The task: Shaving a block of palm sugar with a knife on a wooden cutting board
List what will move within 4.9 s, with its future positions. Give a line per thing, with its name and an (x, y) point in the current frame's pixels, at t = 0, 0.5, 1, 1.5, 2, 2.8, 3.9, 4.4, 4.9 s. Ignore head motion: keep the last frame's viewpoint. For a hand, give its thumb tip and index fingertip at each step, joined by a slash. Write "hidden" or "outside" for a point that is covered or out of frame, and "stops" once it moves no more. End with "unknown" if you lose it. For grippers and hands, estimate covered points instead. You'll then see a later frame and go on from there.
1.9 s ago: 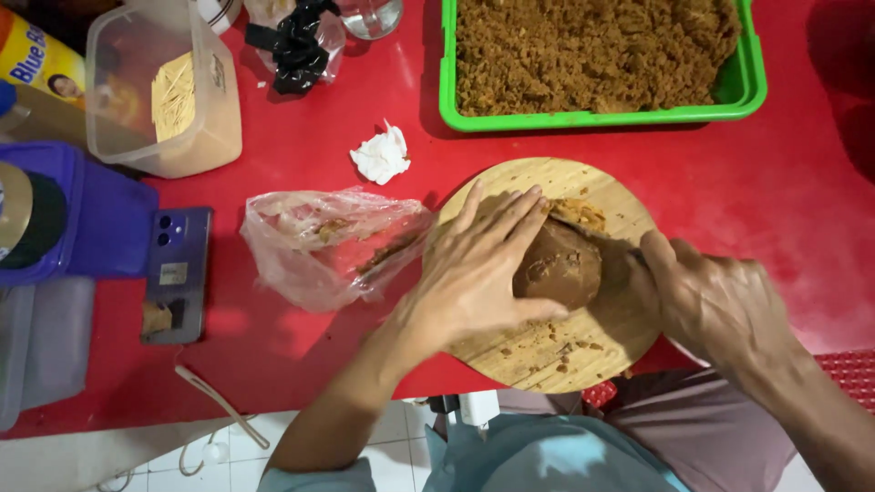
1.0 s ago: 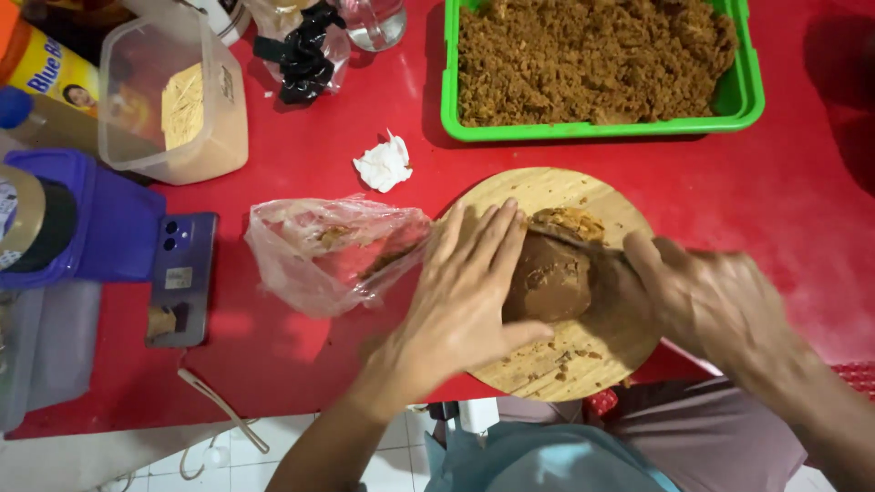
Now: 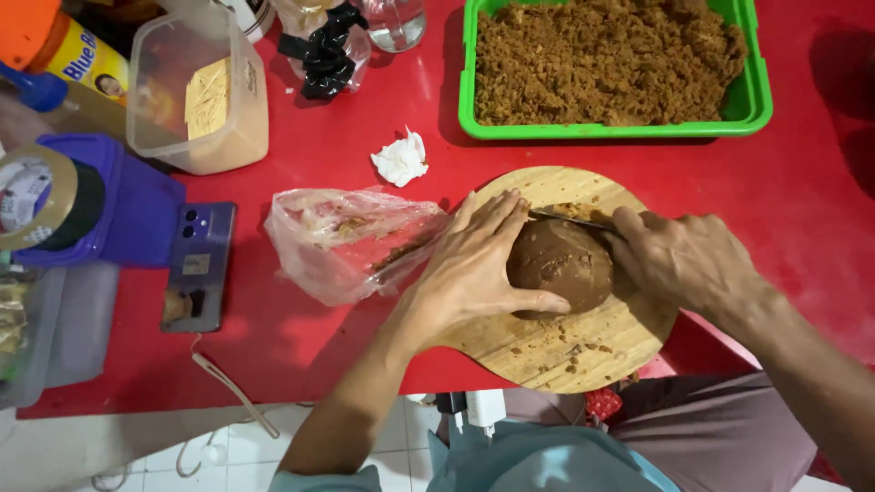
kitchen knife with a dark handle: (581, 223) (595, 235) (603, 253) (592, 231) (599, 247) (600, 227) (606, 242) (609, 242) (610, 258)
left hand: (565, 311)/(524, 200) (572, 315)/(533, 203) (570, 339)/(541, 216) (570, 307)/(532, 202) (578, 337)/(539, 212) (576, 299)/(545, 198) (581, 317)/(547, 200) (588, 313)/(559, 201) (584, 327)/(557, 208)
right hand: (612, 242)/(632, 227) (632, 259)/(655, 243) (640, 282)/(675, 275) (625, 251)/(650, 244) (632, 275)/(662, 267) (631, 253)/(653, 242) (643, 273)/(663, 255) (638, 266)/(661, 266) (641, 290)/(670, 292)

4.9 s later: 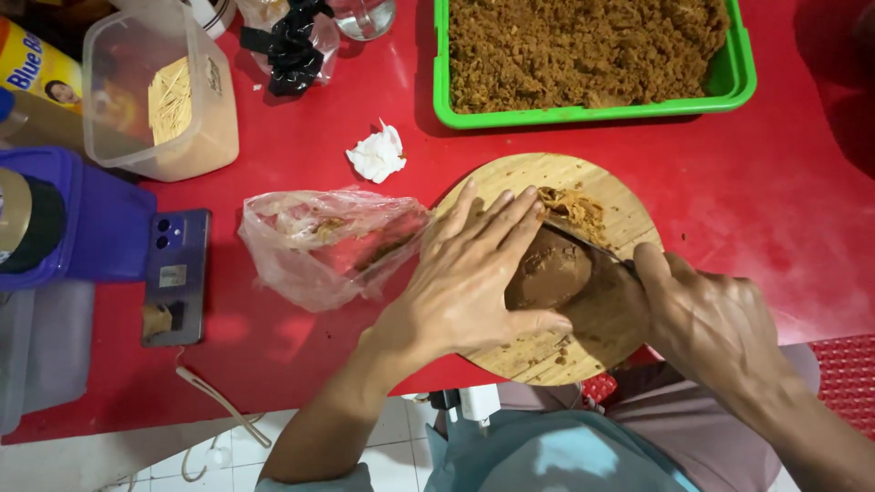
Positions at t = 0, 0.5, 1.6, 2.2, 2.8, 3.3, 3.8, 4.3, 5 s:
kitchen knife with a dark handle: (596, 249) (590, 234) (582, 219) (602, 242) (599, 250) (591, 232) (598, 234) (587, 234) (583, 240)
left hand: (571, 324)/(537, 202) (565, 306)/(532, 192) (560, 285)/(526, 187) (575, 311)/(550, 196) (573, 311)/(544, 200) (571, 292)/(539, 189) (573, 302)/(537, 189) (562, 310)/(526, 199) (555, 328)/(514, 210)
right hand: (628, 280)/(658, 280) (623, 263)/(642, 259) (616, 246)/(636, 238) (626, 270)/(656, 266) (626, 278)/(653, 280) (623, 264)/(643, 258) (636, 258)/(653, 263) (616, 262)/(645, 252) (623, 269)/(654, 255)

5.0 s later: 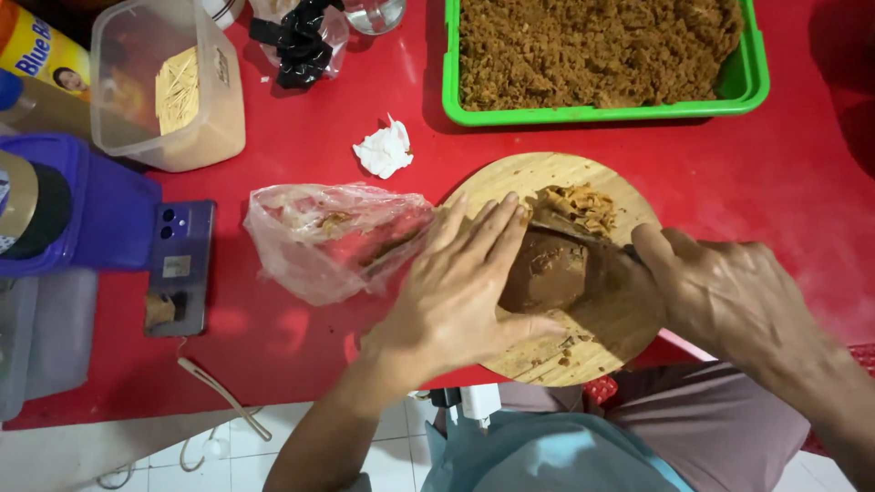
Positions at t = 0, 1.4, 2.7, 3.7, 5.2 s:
kitchen knife with a dark handle: (591, 241) (590, 235) (581, 218) (593, 221) (584, 221)
left hand: (563, 328)/(523, 209) (564, 329)/(517, 209) (554, 286)/(517, 197) (567, 291)/(530, 195) (551, 274)/(520, 194)
right hand: (631, 270)/(663, 257) (634, 260)/(657, 252) (617, 240)/(639, 233) (629, 247)/(649, 235) (620, 240)/(641, 238)

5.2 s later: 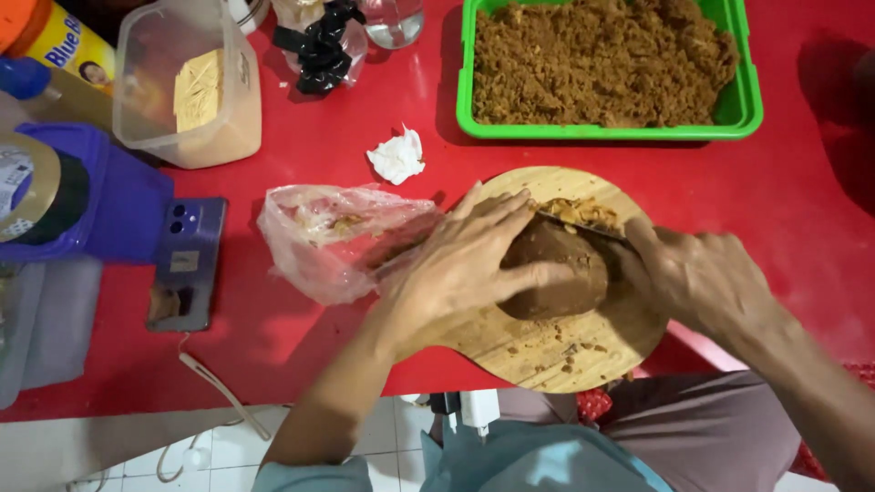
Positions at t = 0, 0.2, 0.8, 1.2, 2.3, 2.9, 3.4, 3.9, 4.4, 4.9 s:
kitchen knife with a dark handle: (589, 231) (601, 256) (601, 235) (600, 251) (603, 242) (604, 252) (590, 229) (592, 247) (593, 236) (586, 243)
left hand: (564, 274)/(531, 201) (570, 331)/(539, 210) (579, 289)/(542, 201) (573, 315)/(542, 215) (577, 293)/(546, 209) (572, 316)/(542, 225) (568, 271)/(538, 201) (560, 299)/(538, 215) (570, 276)/(537, 205) (564, 302)/(532, 216)
right hand: (623, 250)/(644, 249) (651, 288)/(669, 282) (636, 263)/(652, 260) (660, 273)/(667, 281) (632, 265)/(657, 257) (640, 279)/(668, 271) (618, 255)/(642, 241) (634, 271)/(660, 269) (626, 261)/(649, 246) (623, 267)/(645, 257)

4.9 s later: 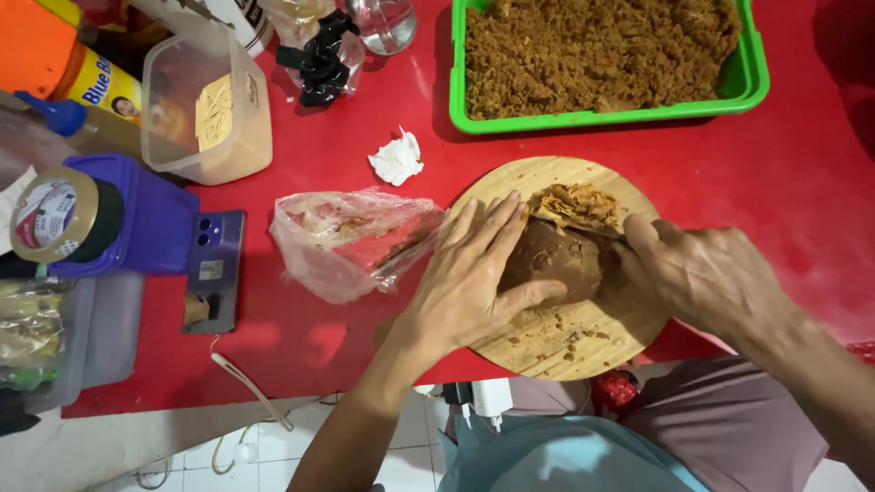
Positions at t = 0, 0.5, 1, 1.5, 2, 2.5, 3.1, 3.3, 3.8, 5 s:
left hand: (554, 290)/(524, 207) (551, 261)/(527, 197) (542, 285)/(517, 207) (548, 260)/(522, 196) (554, 261)/(534, 201) (562, 264)/(536, 200) (565, 247)/(545, 198) (564, 286)/(538, 211) (561, 232)/(542, 195) (560, 244)/(552, 170)
right hand: (625, 252)/(648, 240) (619, 238)/(647, 225) (625, 249)/(646, 236) (618, 241)/(646, 229) (632, 251)/(653, 242) (637, 259)/(660, 240) (639, 253)/(660, 242) (639, 277)/(672, 272) (628, 247)/(653, 235) (637, 266)/(660, 264)

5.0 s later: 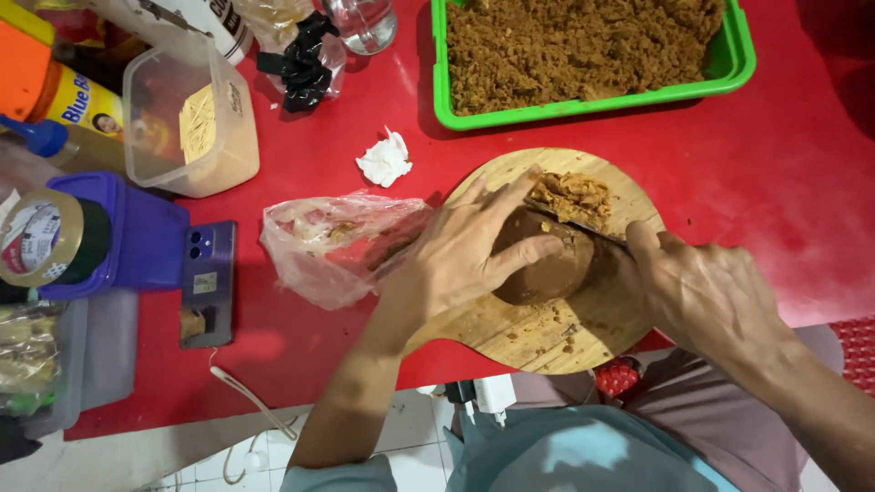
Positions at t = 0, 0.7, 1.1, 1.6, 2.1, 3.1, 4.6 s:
kitchen knife with a dark handle: (585, 230) (589, 219) (577, 224) (574, 220) (577, 215) (571, 210) (567, 218)
left hand: (547, 240)/(536, 166) (546, 227)/(526, 138) (535, 243)/(508, 150) (544, 250)/(507, 149) (541, 246)/(509, 151) (530, 245)/(493, 154) (513, 272)/(468, 170)
right hand: (629, 257)/(652, 253) (626, 245)/(651, 235) (622, 249)/(643, 239) (617, 241)/(641, 232) (617, 236)/(642, 228) (612, 226)/(631, 215) (614, 238)/(638, 224)

